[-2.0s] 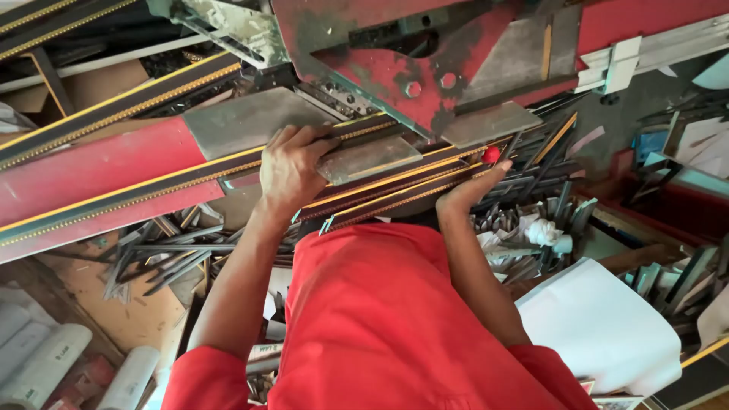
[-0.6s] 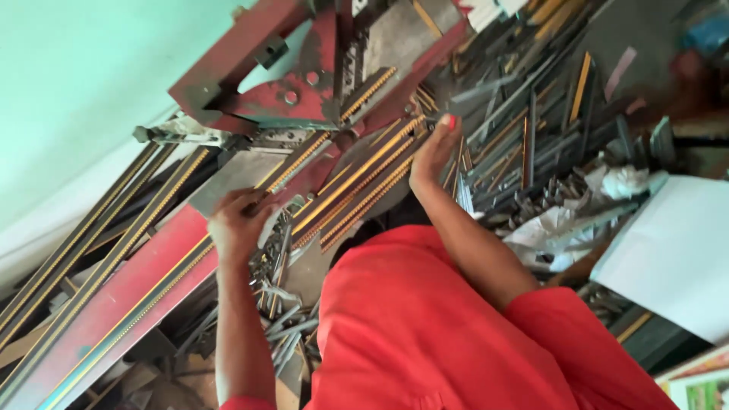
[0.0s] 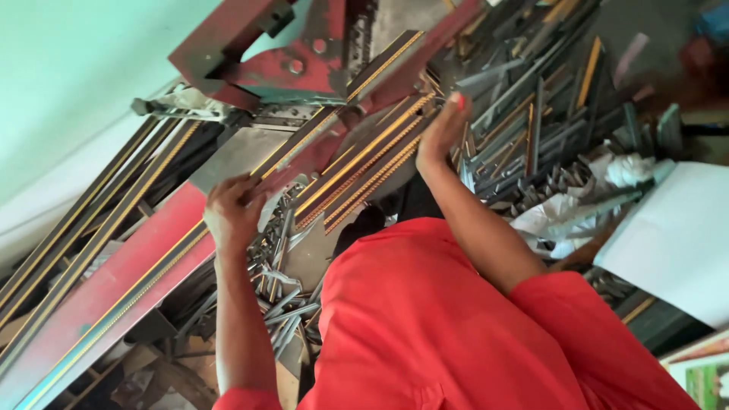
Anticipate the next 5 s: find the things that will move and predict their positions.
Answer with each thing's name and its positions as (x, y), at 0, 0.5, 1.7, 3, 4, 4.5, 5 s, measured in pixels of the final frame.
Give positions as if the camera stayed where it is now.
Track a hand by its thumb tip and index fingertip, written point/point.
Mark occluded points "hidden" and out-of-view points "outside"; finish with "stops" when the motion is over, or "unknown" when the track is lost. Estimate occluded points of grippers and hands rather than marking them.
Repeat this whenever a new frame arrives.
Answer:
long black and gold moulding strip: (188, 244) (202, 224) (197, 218) (174, 250) (156, 265) (168, 258) (161, 259)
lever with red ball knob: (459, 100) (461, 99) (446, 131) (413, 124) stops
red V-shaped cutter head: (308, 57) (308, 50) (292, 61) (257, 91) stops
short mitred moulding piece: hidden hidden hidden (368, 42) (297, 200) (303, 202) (308, 197)
left hand: (267, 198)/(258, 181) (287, 174)/(275, 164) (282, 164)/(275, 151) (276, 169)/(265, 158) (240, 205)/(231, 195) (252, 202)/(242, 187) (237, 212)/(220, 199)
right hand: (456, 98)/(457, 95) (461, 97)/(466, 94) (432, 116)/(436, 123) (377, 6)/(382, 1) (340, 185)/(342, 144) stops

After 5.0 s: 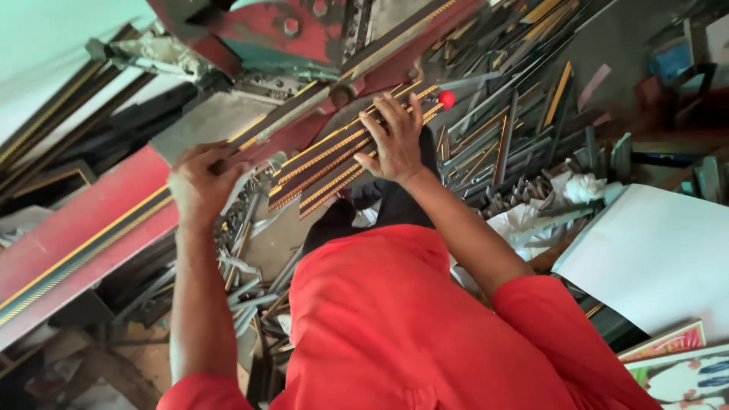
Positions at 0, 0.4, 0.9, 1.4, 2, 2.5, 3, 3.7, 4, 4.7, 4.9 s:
long black and gold moulding strip: (160, 202) (197, 177) (205, 186) (201, 194) (177, 198) (176, 195) (181, 185) (202, 169) (186, 176) (206, 177) (209, 179)
lever with red ball knob: (447, 99) (447, 99) (452, 157) (457, 143) (456, 111) (458, 97) (458, 97) (458, 97) (458, 97) (460, 102) (452, 135)
red V-shaped cutter head: (305, 19) (305, 19) (324, 30) (316, 42) (327, 44) (334, 8) (334, 8) (334, 8) (334, 8) (334, 8) (306, 12)
short mitred moulding piece: hidden hidden hidden hidden (429, 42) (429, 42) (461, 69) (387, 133) (385, 132) (370, 146) (370, 146)
left hand: (247, 165)/(231, 149) (281, 137)/(274, 120) (303, 147)/(291, 136) (296, 151)/(286, 140) (291, 148)/(286, 138) (297, 140)/(288, 129) (268, 150)/(256, 135) (292, 134)/(280, 116) (270, 151)/(259, 131) (300, 137)/(291, 121) (298, 139)/(291, 122)
right hand: (354, 154)/(364, 112) (411, 110)/(434, 89) (443, 139)/(446, 150) (448, 131)/(449, 134) (443, 102)/(447, 117) (474, 7)/outside (467, 40)/(468, 32) (368, 152)/(379, 115) (366, 148)/(377, 112) (450, 95)/(452, 107) (443, 124)/(446, 127)

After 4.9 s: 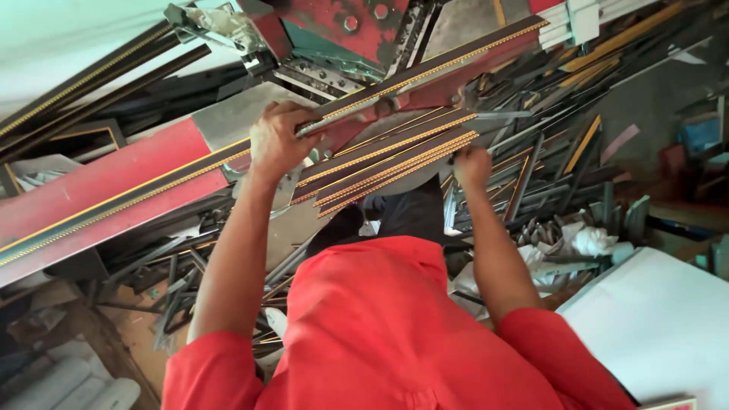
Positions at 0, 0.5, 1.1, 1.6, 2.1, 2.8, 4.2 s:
long black and gold moulding strip: (222, 157) (215, 161) (189, 162) (182, 168) (189, 164) (196, 169) (234, 154)
lever with red ball knob: (470, 161) (473, 158) (482, 138) (478, 137) (478, 137) (478, 137) (475, 173)
red V-shaped cutter head: (366, 19) (371, 37) (371, 43) (354, 62) (354, 62) (354, 62) (387, 24)
short mitred moulding piece: hidden hidden (472, 60) (472, 60) (551, 38) (398, 150) (398, 152)
left hand: (321, 135)/(317, 116) (320, 136)/(316, 122) (315, 136)/(314, 123) (318, 134)/(317, 120) (297, 143)/(291, 124) (286, 151)/(274, 130) (335, 139)/(332, 123)
right hand: (463, 146)/(465, 150) (461, 141)/(464, 146) (466, 123)/(471, 127) (516, 74)/(519, 69) (504, 37)/(511, 44) (412, 163)/(438, 132) (468, 157)/(467, 164)

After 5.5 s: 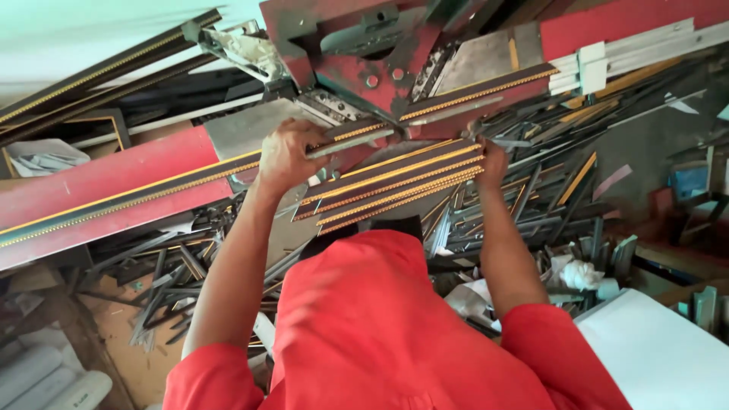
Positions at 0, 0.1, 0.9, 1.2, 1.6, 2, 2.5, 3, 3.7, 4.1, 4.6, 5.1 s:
long black and gold moulding strip: (199, 177) (199, 176) (181, 184) (172, 192) (202, 179) (225, 169) (217, 171) (191, 170) (193, 184) (190, 189) (194, 185) (190, 198)
lever with red ball knob: (490, 156) (495, 147) (436, 216) (436, 216) (436, 216) (480, 195) (460, 201) (470, 185) (477, 161) stops
short mitred moulding piece: (478, 91) (478, 91) (404, 169) (375, 184) (383, 182) (383, 182) (383, 182) (383, 182) (383, 182) (383, 182) hidden hidden
short mitred moulding piece: hidden hidden hidden hidden hidden hidden hidden hidden (468, 97) (459, 95) (423, 175) (389, 202)
left hand: (328, 155)/(329, 142) (326, 153)/(328, 142) (299, 168)/(289, 145) (287, 176)/(280, 148) (302, 169)/(296, 150) (314, 161)/(307, 147) (317, 162)/(312, 147) (318, 158)/(316, 147) (314, 165)/(310, 153) (318, 164)/(312, 151) (293, 173)/(282, 158) (280, 187)/(270, 163)
right hand: (481, 133)/(481, 141) (495, 127)/(496, 127) (408, 158)/(414, 157) (385, 175)/(397, 165) (492, 166)/(497, 162) (470, 166)/(470, 161) (451, 178)/(455, 176) (452, 172)/(460, 172) (465, 136)/(467, 146) (486, 63)/(494, 58) (435, 153)/(448, 161) (388, 203)/(407, 173)

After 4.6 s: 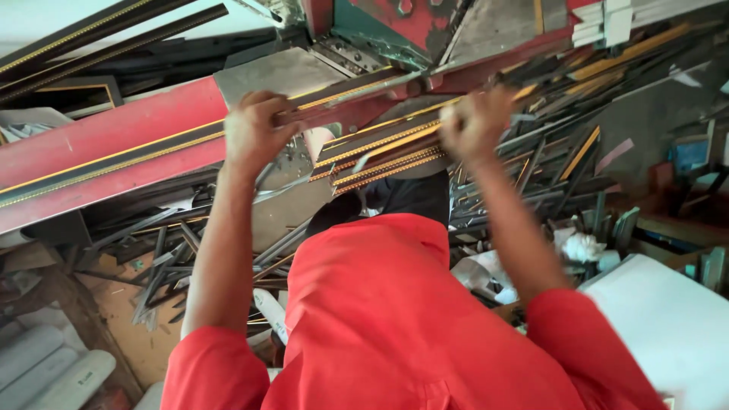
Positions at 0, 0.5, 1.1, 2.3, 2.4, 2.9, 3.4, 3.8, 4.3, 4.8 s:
long black and gold moulding strip: (199, 136) (196, 148) (219, 124) (239, 116) (241, 113) (219, 121) (211, 127) (205, 118) (332, 99) (340, 95)
lever with red ball knob: (497, 122) (497, 122) (497, 122) (495, 137) (499, 126) (503, 116) (516, 108) (516, 108) (493, 125) (478, 136)
red V-shaped cutter head: (415, 9) (415, 9) (415, 9) (401, 4) (404, 6) (413, 9) outside stops
short mitred moulding piece: (444, 125) (411, 152) (431, 126) (431, 126) (431, 126) (431, 126) (431, 126) (431, 126) hidden hidden
short mitred moulding piece: hidden hidden hidden hidden hidden (494, 54) (486, 41) (583, 14) (437, 128) (388, 129)
left hand: (305, 125)/(293, 108) (291, 139)/(280, 112) (306, 118)/(296, 99) (348, 106)/(345, 81) (349, 106)/(346, 82) (350, 106)/(347, 87) (351, 104)/(345, 78) (324, 114)/(307, 78) (334, 115)/(326, 83) (334, 119)/(331, 88)
right hand: (457, 101)/(470, 110) (408, 155)/(427, 124) (509, 134)/(539, 119) (475, 126)/(481, 124) (484, 116)/(485, 115) (492, 104)/(492, 109) (559, 11)/(565, 1) (617, 7)/(614, 4) (493, 111)/(514, 94) (466, 130)/(467, 123)

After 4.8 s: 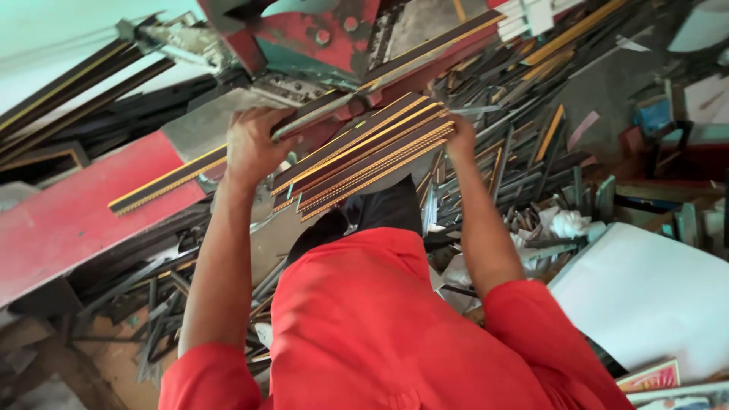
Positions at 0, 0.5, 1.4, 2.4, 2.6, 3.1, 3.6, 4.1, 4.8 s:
long black and gold moulding strip: (302, 117) (308, 124) (227, 151) (158, 207) (148, 225) (483, 189) hidden hidden hidden
lever with red ball knob: (457, 130) (455, 158) (450, 119) (450, 119) (450, 119) (450, 119) (450, 119) (450, 119) hidden
red V-shaped cutter head: (336, 31) (332, 53) (315, 42) stops
short mitred moulding piece: hidden hidden (433, 52) (352, 146) hidden hidden hidden hidden hidden
left hand: (301, 141)/(292, 112) (297, 147)/(292, 114) (295, 140)/(290, 105) (231, 171)/(191, 172) (192, 195)/(185, 203) (97, 159)/(95, 168) (183, 226)/(175, 232) (216, 190)/(207, 194) (289, 213)/(321, 190)
right hand: (443, 125)/(444, 118) (442, 146)/(445, 148) (486, 29)/(494, 22) (344, 130)/(354, 109) (319, 187)/(324, 159) (482, 205)/(491, 193) (474, 184)/(476, 185) (486, 219)/(488, 219) (416, 199)/(384, 147)

